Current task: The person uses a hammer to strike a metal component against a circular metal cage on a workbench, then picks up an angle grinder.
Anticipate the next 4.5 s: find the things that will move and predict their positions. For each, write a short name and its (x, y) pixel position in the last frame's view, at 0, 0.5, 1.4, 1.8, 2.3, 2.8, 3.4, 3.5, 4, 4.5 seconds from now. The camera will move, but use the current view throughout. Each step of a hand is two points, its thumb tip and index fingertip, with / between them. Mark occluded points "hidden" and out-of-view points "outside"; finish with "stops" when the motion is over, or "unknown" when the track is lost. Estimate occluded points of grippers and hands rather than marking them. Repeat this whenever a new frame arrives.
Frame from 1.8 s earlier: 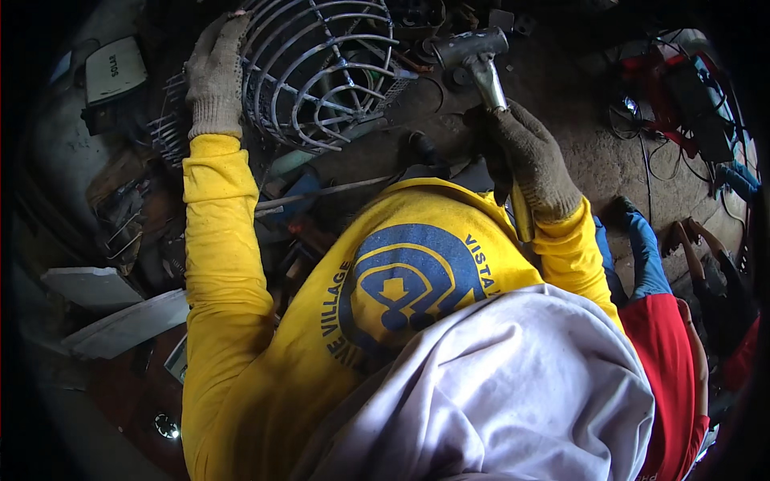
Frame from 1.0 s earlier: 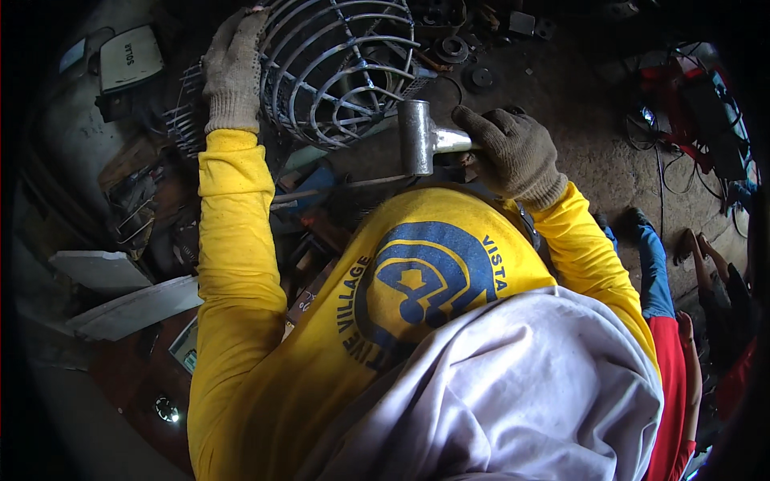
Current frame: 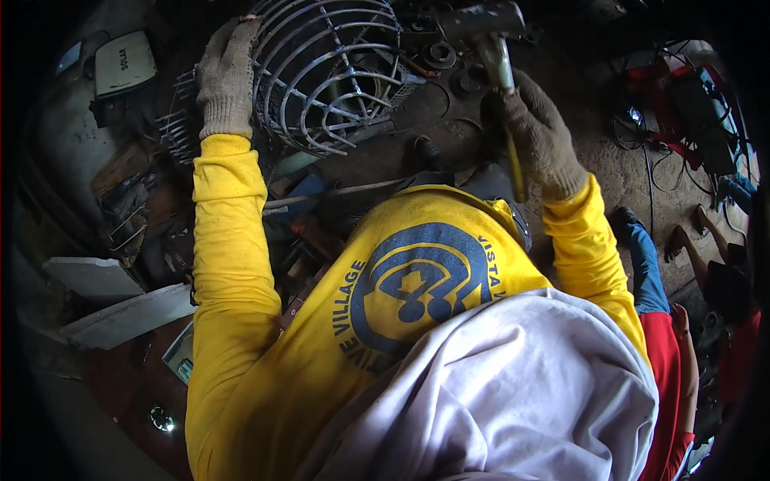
steel hammer with yellow handle: (500, 75) (551, 42) (518, 64) (513, 79) (502, 84) (483, 58) (475, 56) (468, 58) (498, 89) (467, 125)
left hand: (247, 24)/(242, 19) (251, 24)/(245, 24) (250, 31)/(243, 30) (247, 39)/(237, 34) (246, 33)/(242, 32) (243, 35)/(241, 35) (244, 38)/(245, 33) (242, 39)/(244, 34) (234, 40)/(237, 36) (237, 51)/(237, 31)
right hand: (501, 95)/(484, 84) (549, 64)/(526, 48) (527, 74)/(500, 80) (520, 89)/(505, 102) (506, 95)/(487, 98) (479, 80)/(462, 72) (470, 80)/(464, 72) (473, 80)/(465, 72) (498, 109)/(487, 95) (475, 153)/(471, 105)

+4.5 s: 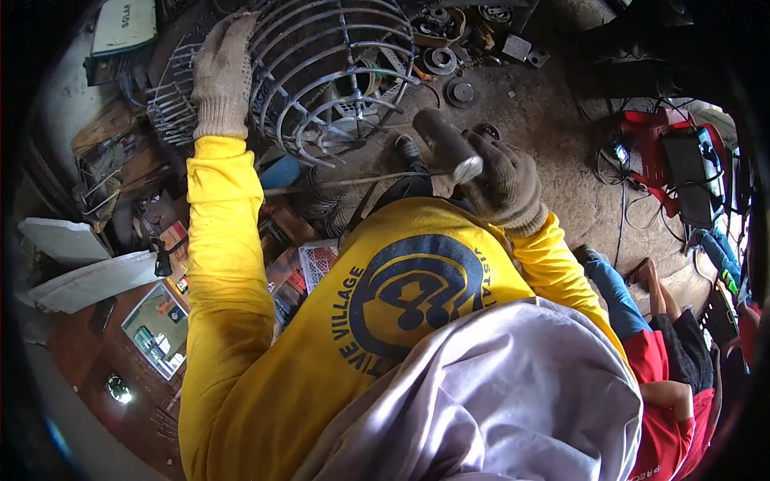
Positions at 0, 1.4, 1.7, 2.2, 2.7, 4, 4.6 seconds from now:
steel hammer with yellow handle: (457, 154) (429, 146) (416, 203) (426, 177) (420, 187) (425, 146) (428, 167)
right hand: (459, 182)/(466, 136) (428, 166)/(443, 131) (419, 211)/(419, 171) (425, 192)/(433, 152) (419, 191)/(427, 151) (424, 173)/(433, 136) (428, 184)/(437, 151)

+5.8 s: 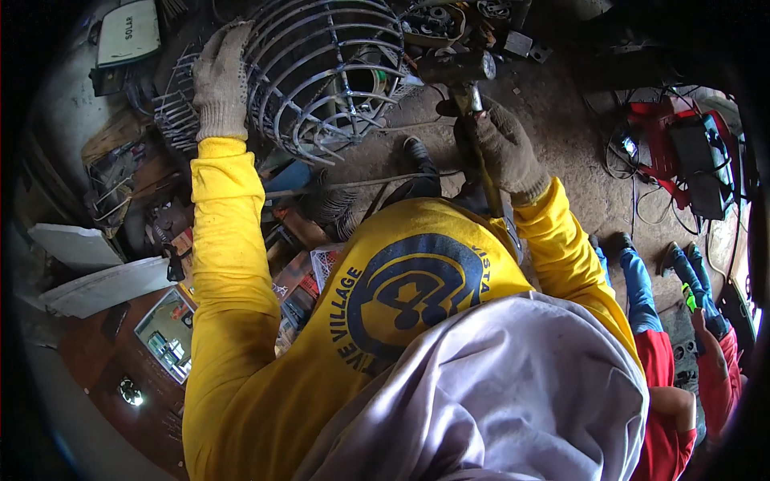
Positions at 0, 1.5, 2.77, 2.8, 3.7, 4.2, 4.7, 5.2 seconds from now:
steel hammer with yellow handle: (470, 106) (524, 125) (551, 177) (550, 178) (470, 224) (430, 212) (366, 179) (339, 194)
round metal wire cage: (325, 77) (326, 75) (333, 57) (333, 57) (381, 47) (341, 62) (319, 68) (318, 63)
left hand: (239, 40)/(243, 21) (238, 34)/(244, 27) (258, 88)/(244, 74) (257, 84)/(244, 72) (288, 0)/outside (251, 15)/(249, 1) (243, 20)/(248, 5) (242, 20)/(246, 1)
right hand: (474, 115)/(448, 110) (519, 119)/(509, 123) (539, 178)/(540, 186) (538, 179)/(539, 187) (459, 231)/(462, 226) (418, 226)/(431, 200) (359, 197)/(370, 168) (353, 196)/(359, 170)

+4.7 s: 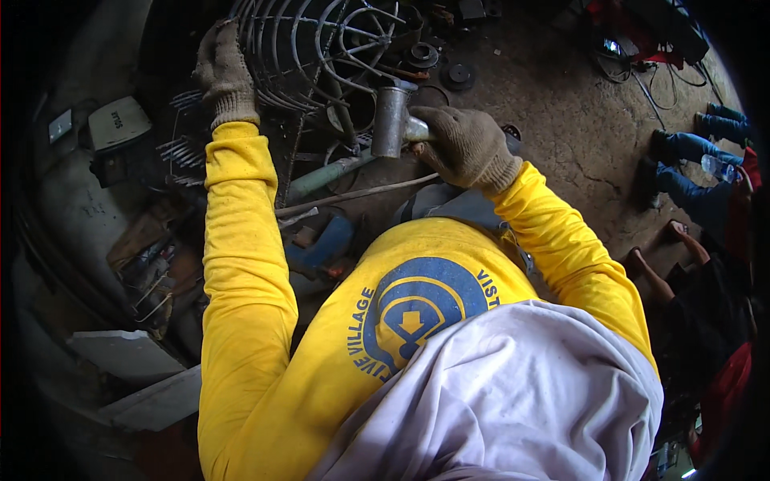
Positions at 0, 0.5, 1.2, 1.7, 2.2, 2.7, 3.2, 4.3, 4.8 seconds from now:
steel hammer with yellow handle: (413, 127) (391, 158) (407, 143) (395, 132) (403, 159) (430, 142) (440, 125) (425, 112) (423, 117)
left hand: (226, 24)/(226, 22) (226, 25)/(223, 21) (223, 28)/(225, 25) (222, 29)/(225, 26) (223, 29)/(226, 24) (219, 33)/(223, 27) (219, 35)/(220, 29) (218, 43)/(219, 36) (220, 43)/(219, 35)
right hand: (413, 151)/(411, 113) (407, 156)/(400, 119) (410, 156)/(411, 121) (396, 151)/(402, 113) (410, 169)/(411, 138) (428, 164)/(432, 128) (436, 149)/(440, 108) (435, 126)/(421, 83) (434, 125)/(418, 85)

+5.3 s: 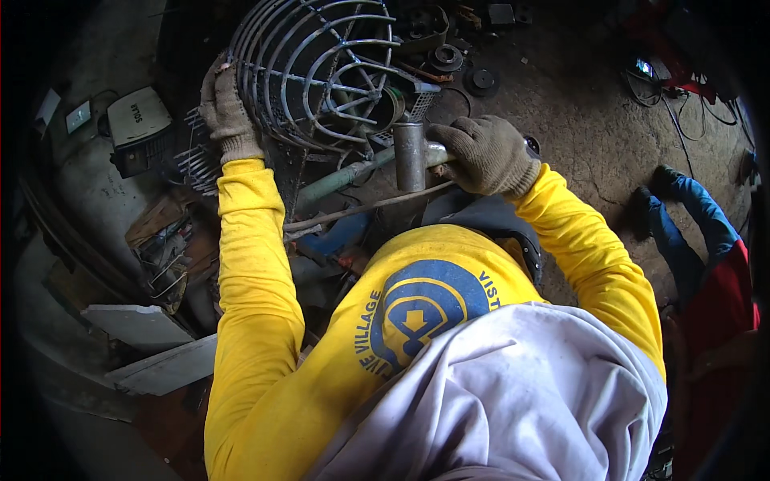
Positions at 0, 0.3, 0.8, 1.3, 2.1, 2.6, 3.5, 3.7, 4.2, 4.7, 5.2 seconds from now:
steel hammer with yellow handle: (431, 155) (432, 155) (435, 155) (439, 164) (433, 132) (439, 142) (481, 159) (475, 168) (461, 160) (428, 168) (395, 178)
round metal wire cage: (312, 73) (312, 74) (310, 71) (310, 71) (314, 74) (317, 79) (322, 58) (327, 59) (349, 62) (358, 62) (362, 68)
left hand: (226, 68)/(227, 56) (224, 66)/(226, 54) (222, 67)/(224, 57) (218, 67)/(222, 56) (222, 67)/(225, 56) (217, 63)/(223, 54) (224, 52)/(219, 52) (230, 51)/(222, 44) (234, 48)/(229, 46) (237, 44)/(237, 39) (243, 40)/(242, 32)
right hand: (437, 169)/(430, 129) (436, 170)/(434, 132) (437, 173)/(437, 134) (441, 181)/(441, 145) (435, 150)/(434, 110) (440, 166)/(443, 132) (484, 183)/(491, 156) (477, 194)/(483, 163) (451, 188)/(459, 166) (421, 194)/(435, 161) (400, 197)/(394, 163)

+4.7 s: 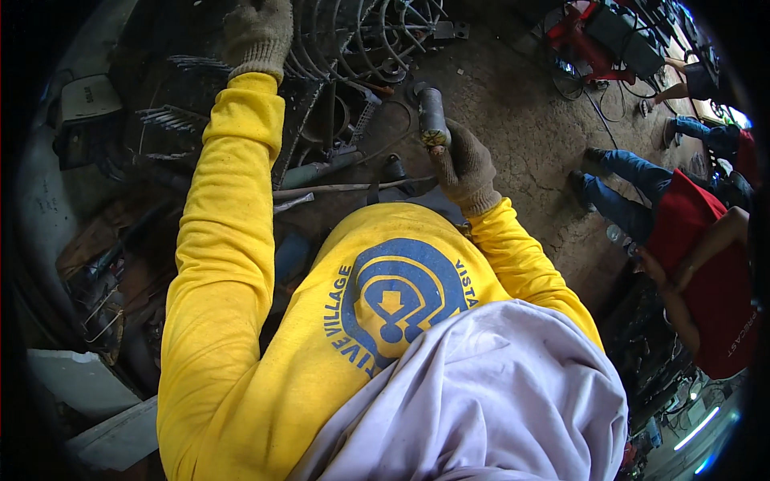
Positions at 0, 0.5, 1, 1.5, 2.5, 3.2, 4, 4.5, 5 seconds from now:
steel hammer with yellow handle: (434, 124) (405, 132) (401, 122) (396, 120) (406, 128) (454, 141) (494, 155) (515, 163) (410, 14)
round metal wire cage: (361, 34) (367, 38) (369, 36) (372, 30) (358, 28) (350, 24) (338, 11) stops
left hand: outside outside outside outside outside outside (405, 154)/(399, 137) (410, 160)/(406, 136) (405, 147)/(396, 99)
right hand: (430, 148)/(439, 119) (407, 155)/(407, 114) (401, 141)/(409, 106) (392, 139)/(401, 102) (402, 148)/(414, 114) (456, 159)/(462, 142) (520, 203)/(528, 209) (505, 180)/(514, 177) (384, 66)/(379, 29)

